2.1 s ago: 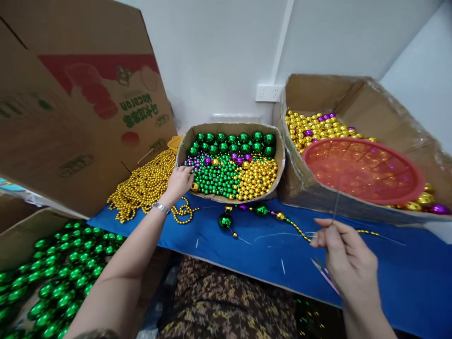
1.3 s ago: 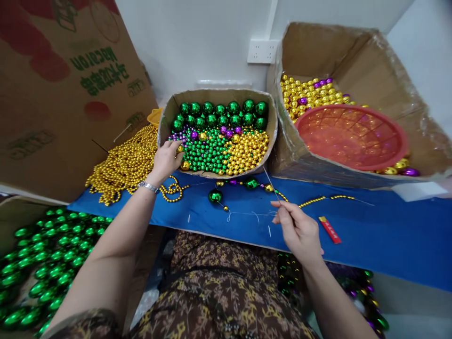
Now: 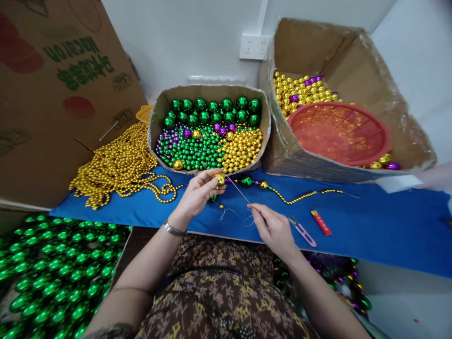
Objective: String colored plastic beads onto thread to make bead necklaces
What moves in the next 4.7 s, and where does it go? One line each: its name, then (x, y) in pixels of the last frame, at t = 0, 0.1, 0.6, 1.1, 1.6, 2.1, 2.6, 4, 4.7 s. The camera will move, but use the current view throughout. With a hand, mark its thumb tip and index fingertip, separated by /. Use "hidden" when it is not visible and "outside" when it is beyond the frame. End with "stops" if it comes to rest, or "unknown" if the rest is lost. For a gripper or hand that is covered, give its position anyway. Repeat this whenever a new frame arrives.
long beading needle: (239, 192) (238, 192) (244, 190) (250, 184) (249, 183) (249, 182) (245, 187) (221, 214) (229, 196)
medium gold bead: (221, 180) (221, 180) hidden hidden hidden (202, 157) stops
medium purple bead: (232, 128) (232, 128) (232, 128) (230, 123) (230, 141) (232, 162) (226, 168) (214, 199) (209, 188)
left hand: (218, 178)/(221, 170) (218, 179)/(222, 171) (209, 148)/(208, 140) (225, 135)/(231, 130) (234, 147)/(231, 136) (237, 173)/(231, 154) (220, 164)/(225, 161) (208, 201)/(208, 191) (207, 189)/(210, 177)
right hand: (254, 211)/(246, 205) (253, 212)/(246, 207) (259, 209)/(251, 204) (265, 202)/(258, 198) (262, 201)/(255, 196) (264, 202)/(257, 198) (261, 206)/(253, 201) (233, 224)/(227, 220) (252, 214)/(244, 208)

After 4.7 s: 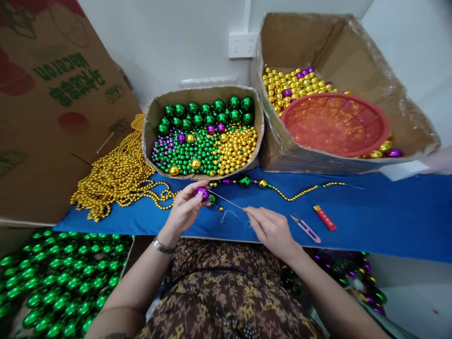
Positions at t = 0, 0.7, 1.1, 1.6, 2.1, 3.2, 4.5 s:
long beading needle: (227, 200) (232, 209) (231, 191) (233, 189) (234, 186) (231, 186) (226, 183)
medium gold bead: (196, 164) (196, 164) (196, 164) (196, 164) (196, 164) (196, 164) (208, 169)
medium purple bead: (202, 194) (215, 201) (243, 200) (244, 198) (245, 197) (241, 195) (240, 195)
small green bead: hidden hidden hidden hidden hidden (218, 170) (233, 188)
left hand: (203, 194)/(205, 182) (221, 206)/(219, 191) (214, 175)/(216, 171) (217, 172)/(219, 172) (212, 162)/(217, 160) (216, 167)/(218, 167) (202, 162)/(209, 159)
right hand: (250, 216)/(243, 211) (244, 216)/(238, 213) (253, 210)/(246, 208) (254, 208)/(248, 205) (256, 207)/(249, 204) (252, 205)/(245, 202) (251, 207)/(245, 203)

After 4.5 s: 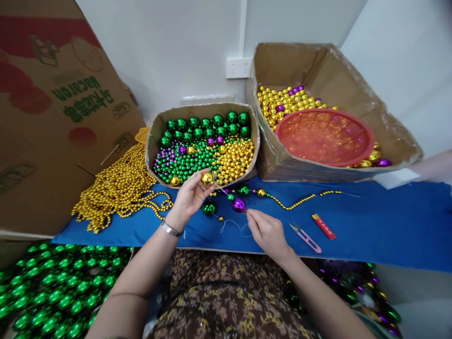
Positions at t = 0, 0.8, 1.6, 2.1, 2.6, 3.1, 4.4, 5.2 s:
long beading needle: (225, 192) (244, 211) (244, 213) (248, 213) (245, 199) (246, 200) (244, 199) (235, 198)
medium gold bead: (207, 179) (221, 191) (221, 192) (225, 193) (237, 190) (238, 189) (237, 190) (227, 191)
medium purple bead: (239, 204) (237, 207) (237, 208) (240, 209) (249, 207) (251, 207) (250, 207) (243, 207)
small green bead: (231, 197) (229, 199) (229, 200) (233, 202) (245, 199) (246, 200) (244, 199) (236, 199)
left hand: (202, 173)/(209, 170) (220, 192)/(221, 183) (221, 194)/(219, 186) (220, 193)/(223, 183) (196, 164)/(198, 162) (210, 167)/(213, 165) (175, 162)/(176, 159) (195, 160)/(194, 157)
right hand: (249, 216)/(243, 212) (248, 217)/(242, 215) (247, 216)/(243, 215) (247, 213)/(245, 206) (256, 210)/(255, 203) (257, 211)/(256, 203) (256, 212)/(256, 204) (250, 212)/(249, 204)

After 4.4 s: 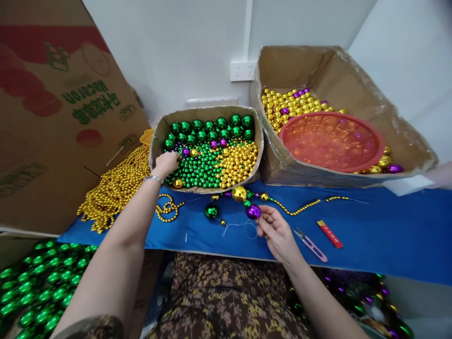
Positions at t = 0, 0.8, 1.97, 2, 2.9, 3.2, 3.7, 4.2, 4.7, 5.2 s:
long beading needle: (247, 203) (238, 202) (248, 203) (249, 203) (235, 205) (235, 206) (221, 197) (239, 200) (250, 193) (322, 176)
medium gold bead: (239, 194) (229, 194) (243, 197) (242, 197) (227, 198) (226, 200) (227, 202) (240, 210) (242, 230) (255, 229)
medium purple bead: (253, 212) (246, 211) (252, 209) (252, 209) (243, 213) (243, 214) (244, 215) (245, 215) (240, 222) hidden
small green bead: (247, 203) (238, 203) (248, 203) (248, 203) (236, 206) (236, 207) (237, 209) hidden hidden hidden
small purple bead: hidden hidden hidden hidden (211, 187) (212, 190) (218, 195) (238, 207) (245, 234) (257, 236)
left hand: (178, 163)/(179, 160) (198, 163)/(197, 160) unknown
right hand: (259, 217)/(259, 209) (253, 217)/(252, 209) (256, 213)/(255, 205) (256, 213)/(255, 205) (250, 217)/(248, 209) (251, 218)/(249, 209) (253, 218)/(251, 209) (256, 214)/(250, 205) (251, 204)/(247, 204) (307, 195)/(301, 195)

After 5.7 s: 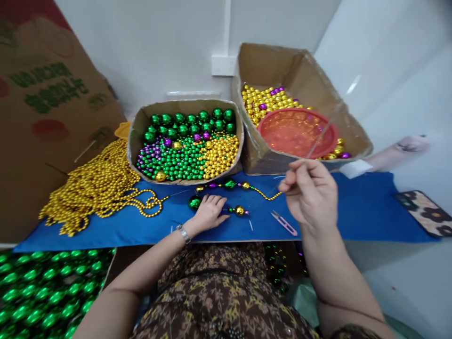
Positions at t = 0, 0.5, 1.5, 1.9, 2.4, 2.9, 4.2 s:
long beading needle: (318, 140) (281, 136) (280, 142) (335, 148) (294, 155) (305, 154) (280, 160)
partly strung bead necklace: (246, 186) (255, 187) (248, 187) stops
left hand: (230, 214)/(230, 199) (255, 182)/(259, 180) (245, 218)/(248, 210) (224, 212)/(224, 208) (204, 207)/(204, 204) (205, 212)/(207, 202) (200, 173)/(203, 168)
right hand: (302, 165)/(295, 166) (270, 169)/(264, 170) (277, 172)/(270, 174) (318, 170)/(313, 174) (284, 177)/(280, 180) (291, 177)/(287, 179) (274, 182)/(269, 183)

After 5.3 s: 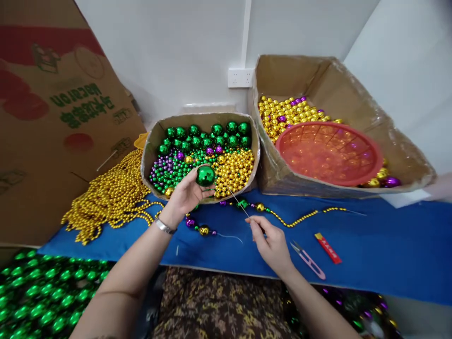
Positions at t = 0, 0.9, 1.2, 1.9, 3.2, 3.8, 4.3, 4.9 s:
long beading needle: (240, 205) (219, 224) (220, 224) (219, 225) (229, 213) (230, 212) (230, 210) (231, 214)
large green bead: (206, 176) (195, 207) (196, 208) (195, 208) (238, 225) stops
small gold bead: hidden hidden hidden hidden hidden hidden (219, 194) (224, 206)
left hand: (197, 169)/(210, 166) (205, 215)/(192, 194) (204, 216)/(193, 195) (203, 216)/(191, 195) (206, 194)/(209, 188) (212, 185)/(213, 184) (218, 194)/(220, 189) (228, 209)/(227, 202)
right hand: (252, 223)/(245, 223) (240, 245)/(233, 241) (241, 244)/(235, 240) (240, 245)/(235, 240) (251, 239)/(246, 238) stops

